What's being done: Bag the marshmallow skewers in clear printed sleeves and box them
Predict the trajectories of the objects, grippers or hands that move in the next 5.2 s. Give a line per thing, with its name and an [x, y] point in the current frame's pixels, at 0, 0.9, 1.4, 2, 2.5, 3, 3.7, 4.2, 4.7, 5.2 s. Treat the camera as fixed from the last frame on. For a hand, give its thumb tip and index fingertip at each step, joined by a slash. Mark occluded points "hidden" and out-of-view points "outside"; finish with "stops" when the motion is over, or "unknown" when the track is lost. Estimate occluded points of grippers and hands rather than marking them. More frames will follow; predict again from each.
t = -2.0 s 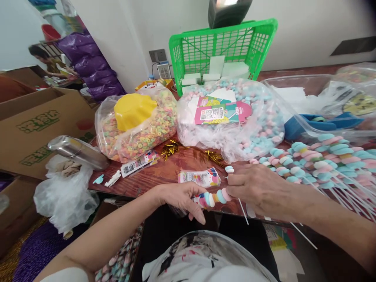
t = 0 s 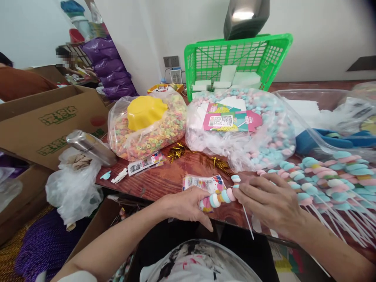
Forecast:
pastel marshmallow skewer: [220, 199] [213, 203] [218, 202] [221, 198] [224, 207] [218, 208] [212, 206] [211, 213] [215, 200] [219, 204]
clear printed sleeve: [205, 204] [203, 203] [205, 201] [205, 201] [206, 205] [207, 206] [206, 209] [204, 221] [207, 202] [205, 210]
left hand: [220, 237]/[213, 216] [221, 228]/[213, 213] [223, 225]/[216, 210] [217, 233]/[223, 202] [218, 234]/[218, 217] [223, 228]/[217, 212] [224, 243]/[220, 220] [211, 261]/[217, 240] [203, 211]/[208, 193] [210, 227]/[215, 211]
right hand: [243, 195]/[235, 194] [234, 202]/[228, 206] [239, 201]/[236, 208] [243, 202]/[235, 199] [265, 226]/[243, 215] [253, 230]/[233, 217] [232, 208]/[224, 203] [236, 218]/[226, 213] [239, 197]/[231, 201] [241, 202]/[236, 202]

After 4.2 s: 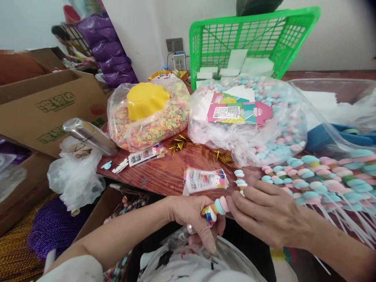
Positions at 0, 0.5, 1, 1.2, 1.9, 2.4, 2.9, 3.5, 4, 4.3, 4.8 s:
pastel marshmallow skewer: [214, 210] [217, 196] [221, 200] [220, 199] [220, 197] [221, 194] [215, 202] [211, 209] [203, 204] [193, 213] [194, 209]
clear printed sleeve: [206, 217] [209, 196] [207, 205] [204, 201] [204, 197] [207, 195] [203, 202] [199, 209] [194, 207] [188, 213] [190, 210]
left hand: [213, 261]/[218, 237] [204, 205]/[210, 188] [211, 222]/[217, 207] [214, 215]/[215, 202] [215, 211]/[211, 196] [213, 209]/[211, 192] [215, 221]/[220, 196] [203, 240]/[207, 233] [202, 227]/[200, 211] [202, 248]/[191, 222] [201, 234]/[203, 220]
right hand: [240, 216]/[229, 210] [244, 195]/[235, 198] [246, 199]/[240, 199] [246, 199]/[239, 201] [247, 200]/[236, 198] [246, 199]/[237, 196] [241, 205]/[229, 204] [246, 222]/[228, 213] [229, 202]/[220, 207] [213, 217]/[206, 216] [209, 209]/[206, 210]

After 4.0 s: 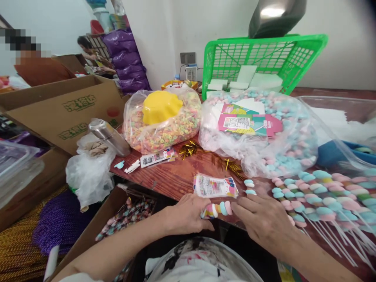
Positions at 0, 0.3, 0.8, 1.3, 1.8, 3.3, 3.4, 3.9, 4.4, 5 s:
pastel marshmallow skewer: [216, 209] [207, 216] [208, 212] [209, 211] [211, 200] [214, 210] [215, 211] [216, 208] [218, 204] [222, 201]
clear printed sleeve: [206, 211] [202, 217] [203, 214] [204, 213] [203, 201] [208, 209] [208, 209] [211, 207] [216, 203] [223, 201]
left hand: [215, 232]/[212, 216] [218, 252]/[205, 226] [216, 238]/[217, 225] [211, 225]/[209, 212] [205, 205]/[202, 208] [204, 206]/[206, 207] [204, 207]/[205, 209] [205, 208]/[205, 208] [212, 208]/[208, 209] [220, 207]/[216, 210]
right hand: [244, 208]/[235, 213] [229, 222]/[221, 221] [224, 213]/[220, 214] [227, 211]/[225, 215] [234, 204]/[227, 204] [234, 219]/[227, 216] [234, 219]/[228, 216] [232, 214]/[227, 212] [232, 207]/[228, 210] [233, 205]/[228, 210]

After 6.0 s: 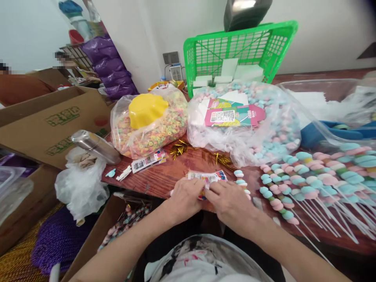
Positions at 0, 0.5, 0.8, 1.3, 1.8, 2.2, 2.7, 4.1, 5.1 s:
pastel marshmallow skewer: [203, 190] [202, 192] [195, 195] [198, 214] [185, 231] [200, 194] [190, 189] [205, 184] [210, 207]
clear printed sleeve: [202, 192] [202, 192] [195, 195] [197, 217] [183, 233] [200, 194] [189, 191] [205, 184] [209, 208]
gold twist tie: hidden hidden hidden hidden hidden hidden hidden [214, 184] [220, 196]
left hand: [204, 195]/[201, 192] [218, 209]/[219, 182] [205, 182]/[208, 189] [211, 200]/[208, 218] [207, 220]/[199, 232] [198, 195]/[199, 202] [199, 178]/[196, 185] [209, 179]/[209, 191] [224, 201]/[214, 209]
right hand: [215, 195]/[210, 195] [229, 188]/[217, 189] [222, 177]/[216, 160] [211, 183]/[207, 189] [210, 219]/[201, 214] [217, 186]/[219, 195] [234, 169]/[230, 172] [218, 186]/[215, 168] [222, 202]/[222, 209]

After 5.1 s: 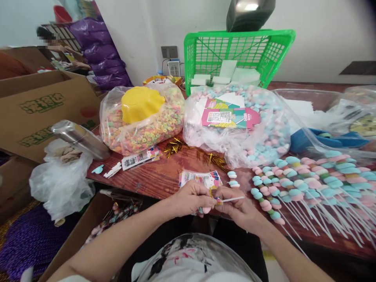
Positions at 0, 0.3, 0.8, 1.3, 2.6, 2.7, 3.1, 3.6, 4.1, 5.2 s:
pastel marshmallow skewer: [204, 208] [192, 231] [207, 204] [209, 159] [163, 183] [156, 188] [159, 222] [156, 231] [142, 210] hidden
clear printed sleeve: [203, 209] [190, 231] [207, 204] [209, 159] [163, 183] [157, 192] [158, 227] [154, 238] [141, 210] hidden
gold twist tie: [214, 197] [212, 220] hidden hidden [169, 186] [155, 177] [164, 187] [168, 191] hidden hidden
pastel marshmallow skewer: [234, 182] [234, 182] [234, 182] [234, 182] [234, 182] [234, 182] [234, 182] [234, 182] [234, 182] [262, 191]
left hand: [219, 203]/[208, 211] [218, 242]/[211, 239] [224, 225]/[220, 215] [205, 181]/[208, 167] [170, 185]/[173, 172] [166, 195]/[166, 178] [169, 221]/[175, 199] [162, 223]/[174, 206] [141, 203]/[152, 192] [203, 181]/[203, 185]
right hand: [216, 203]/[216, 210] [226, 242]/[209, 236] [222, 216]/[209, 214] [216, 174]/[208, 178] [183, 203]/[183, 188] [186, 205]/[182, 192] [181, 184]/[167, 183] [177, 198]/[173, 198] [144, 202]/[142, 212] [295, 206]/[289, 211]

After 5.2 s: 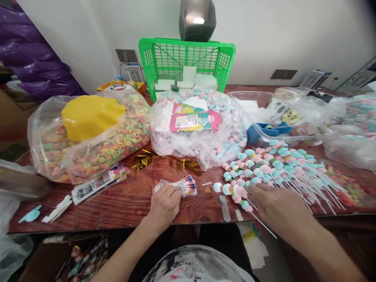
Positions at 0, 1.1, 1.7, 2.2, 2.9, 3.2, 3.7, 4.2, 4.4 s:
pastel marshmallow skewer: [231, 190] [233, 197] [228, 195] [223, 196] [216, 195] [217, 196] [211, 192] [215, 196] [216, 194]
clear printed sleeve: [180, 187] [180, 187] [183, 186] [186, 191] [184, 193] [185, 191] [182, 192] [185, 192] [185, 193]
left hand: [178, 193]/[180, 197] [181, 196]/[182, 196] [182, 191]/[185, 191] [184, 193]/[186, 197] [181, 197]/[185, 197] [180, 194]/[181, 197] [181, 194]/[177, 196] [182, 190]/[184, 194] [182, 189]/[184, 193]
right hand: [257, 196]/[254, 202] [252, 199]/[252, 206] [246, 210]/[243, 209] [241, 208]/[239, 208] [236, 205]/[233, 205] [236, 208]/[233, 207] [232, 202]/[226, 201] [234, 208]/[231, 206] [233, 207]/[232, 205]

